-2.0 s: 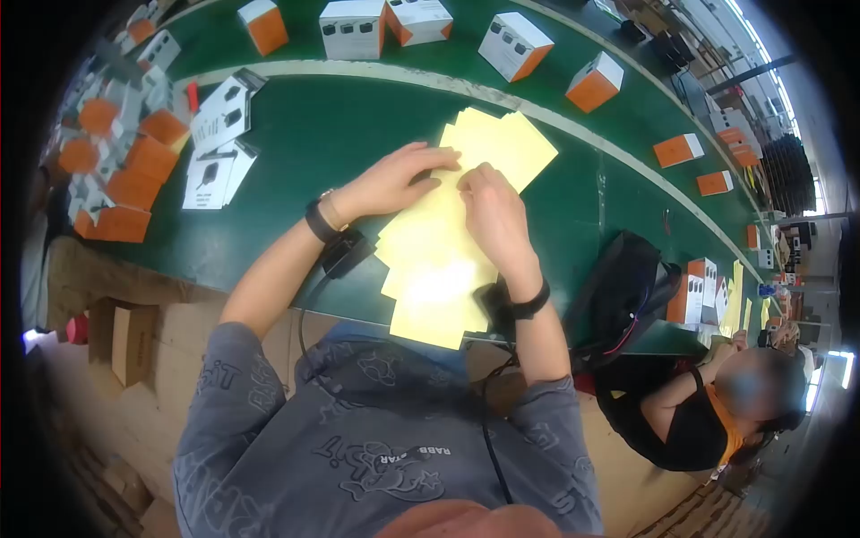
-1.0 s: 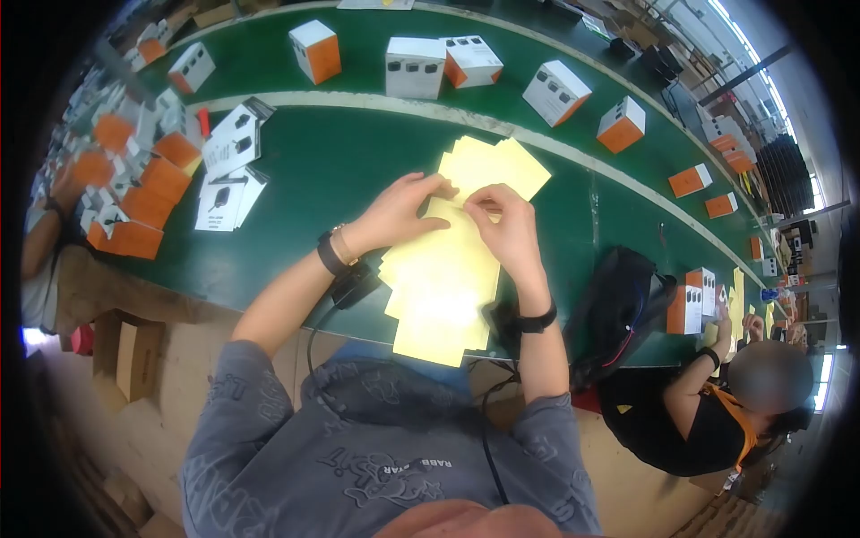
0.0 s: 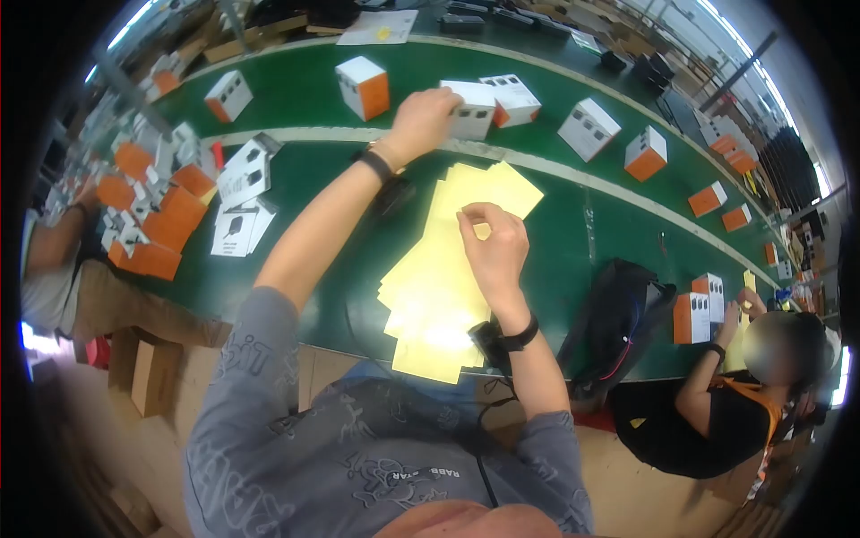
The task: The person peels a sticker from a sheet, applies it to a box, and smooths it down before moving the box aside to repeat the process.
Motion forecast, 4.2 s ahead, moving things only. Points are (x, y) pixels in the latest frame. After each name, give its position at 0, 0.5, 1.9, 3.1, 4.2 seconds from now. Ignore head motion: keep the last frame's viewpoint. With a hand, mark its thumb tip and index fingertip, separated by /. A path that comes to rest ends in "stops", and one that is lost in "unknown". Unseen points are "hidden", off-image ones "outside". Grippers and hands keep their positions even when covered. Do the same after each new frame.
white and orange product box: (228, 97) (228, 97) (442, 223) (436, 252) (431, 251)
small clear sticker: (458, 213) (456, 209) hidden (482, 229) (467, 235)
left hand: (449, 117)/(460, 105) (323, 96)/(316, 76) (394, 186)/(399, 175) (439, 255)/(437, 229) (439, 252)/(439, 226)
right hand: (463, 216)/(468, 216) (464, 219)/(466, 212) (440, 241)/(497, 183) (486, 237)/(489, 228) (471, 241)/(473, 234)

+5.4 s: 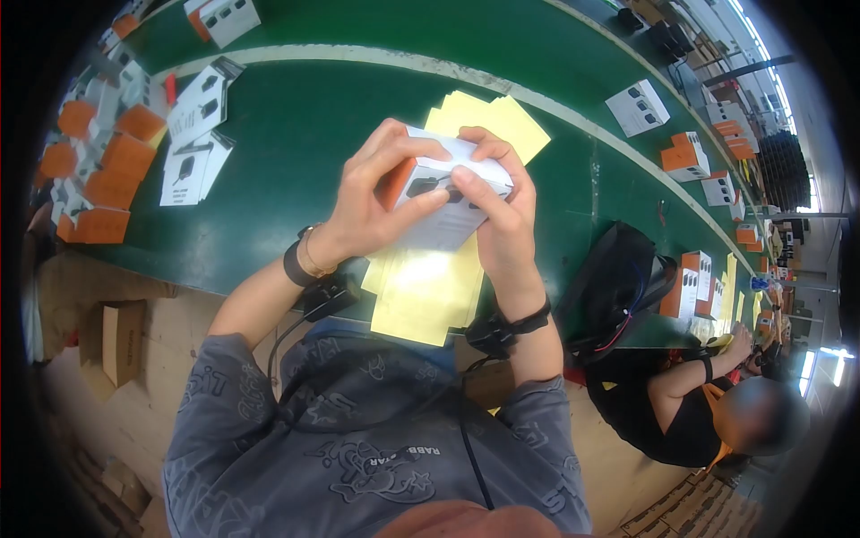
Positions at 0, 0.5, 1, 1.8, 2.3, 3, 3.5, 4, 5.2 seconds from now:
white and orange product box: (443, 188) (439, 201) (391, 203) (505, 195) (486, 76) (489, 19) stops
left hand: (439, 194)/(440, 157) (445, 206)/(442, 143) (438, 174)/(418, 110) (452, 188)/(437, 146) (451, 67)/(453, 83) (414, 174)/(440, 138) (417, 178)/(440, 142) (423, 181)/(441, 159) (432, 193)/(450, 157)
right hand: (458, 173)/(470, 160) (462, 172)/(471, 153) (445, 160)/(457, 136) (487, 143)/(503, 122) (516, 137)/(522, 121) (467, 192)/(467, 179) (464, 191)/(464, 176) (465, 182)/(468, 175) (484, 148)/(492, 149)

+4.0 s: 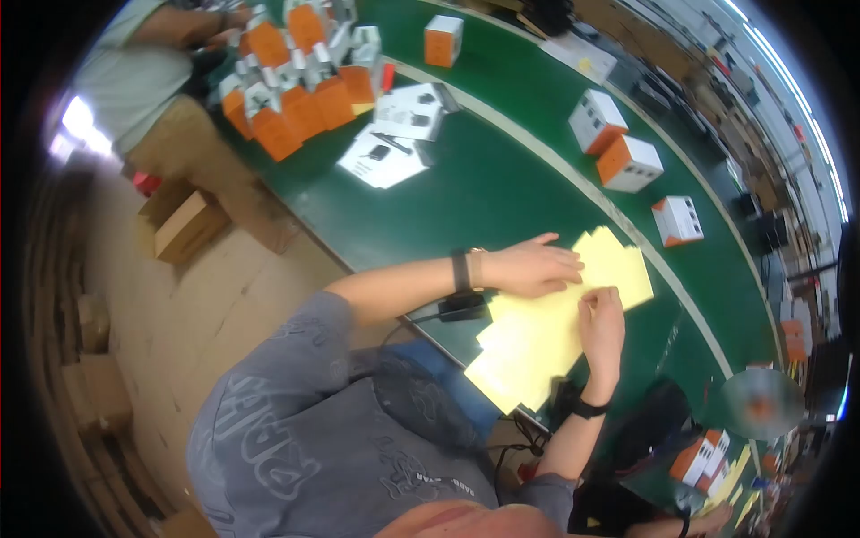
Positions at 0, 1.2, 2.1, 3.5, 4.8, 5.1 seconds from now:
white and orange product box: (443, 40) (443, 40) (535, 81) (638, 264) (598, 300) (596, 300)
small clear sticker: hidden (607, 284) (629, 259) hidden (618, 292) (607, 291)
left hand: (558, 289)/(576, 279) (559, 301)/(584, 281) (519, 74)/(552, 65) (604, 237)/(651, 220) (576, 295)/(588, 271) (578, 295)/(590, 272)
right hand: (583, 305)/(588, 301) (611, 287)/(615, 290) (611, 284)/(630, 267) (578, 291)/(668, 289) (616, 298)/(620, 294) (606, 299)/(610, 295)

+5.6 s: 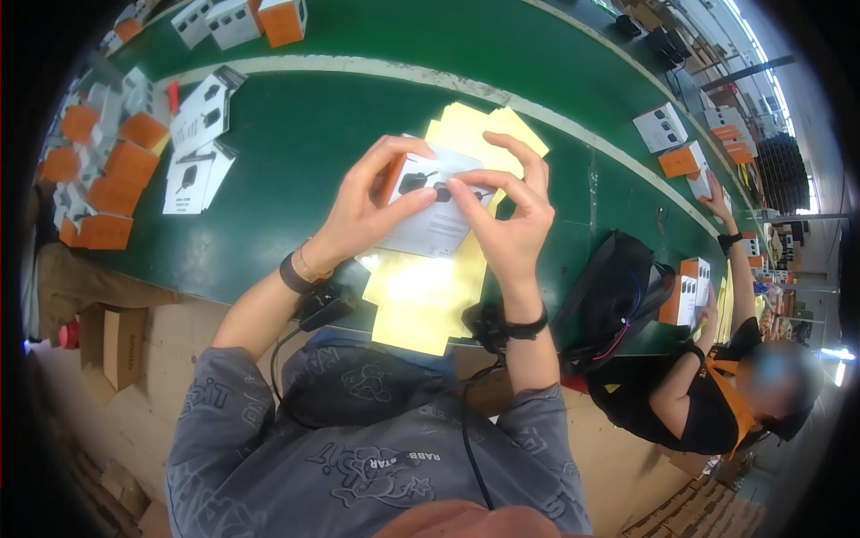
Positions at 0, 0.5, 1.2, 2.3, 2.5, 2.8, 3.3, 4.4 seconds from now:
white and orange product box: (433, 200) (444, 207) (459, 196) (564, 153) (568, 86) (596, 87) stops
left hand: (429, 196)/(428, 161) (434, 204)/(435, 169) (440, 219)/(445, 188) (506, 132)/(493, 138) (528, 76)/(505, 77) (467, 208)/(490, 149) (432, 224)/(437, 148) unknown
right hand: (451, 189)/(459, 177) (447, 198)/(458, 182) (466, 176)/(476, 146) (548, 158)/(571, 148) (531, 158)/(566, 141) (530, 159)/(535, 140) (478, 201)/(478, 187) (492, 193)/(484, 194)

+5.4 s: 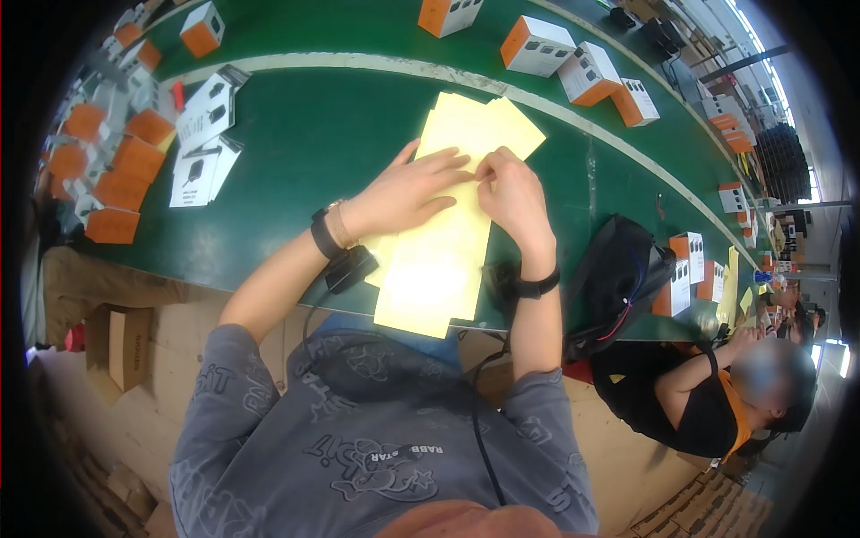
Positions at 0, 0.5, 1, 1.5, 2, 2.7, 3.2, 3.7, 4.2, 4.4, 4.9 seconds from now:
white and orange product box: (202, 30) (202, 30) (202, 30) (202, 30) outside outside (525, 170) (367, 116) (370, 116) (370, 117) (374, 134)
small clear sticker: hidden (470, 183) (482, 166) (450, 157) (476, 108) (523, 91) (574, 110) (498, 95) (472, 91) (483, 85) (453, 132)
left hand: (450, 201)/(469, 176) (450, 202)/(469, 180) (450, 204)/(463, 159) (389, 148)/(435, 130) (252, 26)/outside outside (436, 157)/(423, 98) (384, 135)/(386, 111) (403, 165)/(400, 143) (404, 164)/(402, 142) (405, 165)/(409, 138)
right hand: (490, 179)/(486, 180) (480, 190)/(482, 180) (493, 172)/(493, 169) (460, 158)/(465, 137) (473, 147)/(476, 116) (457, 153)/(513, 105) (463, 161)/(554, 113) (435, 158)/(496, 110) (427, 166)/(472, 96) (426, 158)/(479, 89) (452, 144)/(465, 119)

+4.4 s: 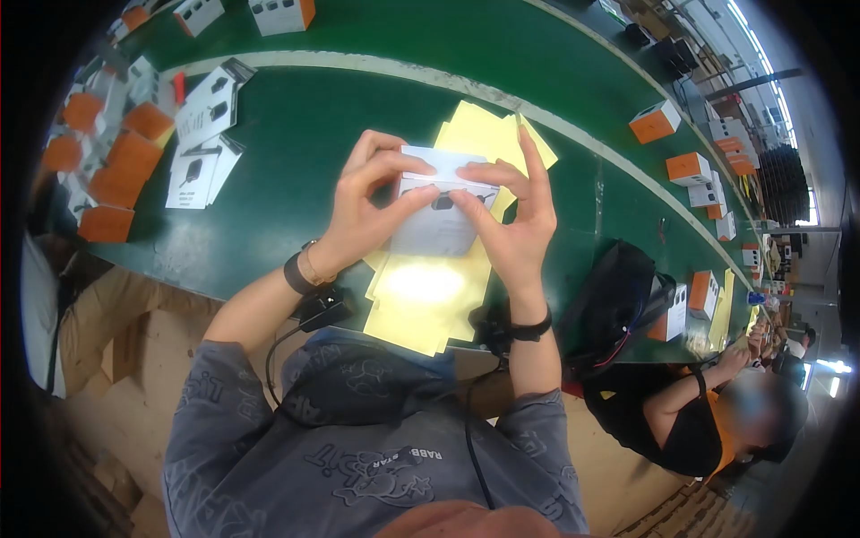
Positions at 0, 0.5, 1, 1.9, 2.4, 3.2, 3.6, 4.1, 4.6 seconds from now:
white and orange product box: (439, 202) (441, 210) (438, 203) (430, 195) (426, 192) (411, 189) (410, 187) (409, 177) (410, 176)
small clear sticker: (520, 120) (483, 168) (459, 179) (449, 170) (446, 159) (483, 166) (447, 163) (430, 168) (431, 173)
right hand: (452, 192)/(516, 124) (482, 180)/(497, 154) (471, 188)/(463, 181) (459, 184)/(456, 171) (448, 181)/(457, 165) (479, 175)/(481, 163) (454, 171)/(456, 160) (430, 173)/(450, 150) (429, 191)/(444, 173)

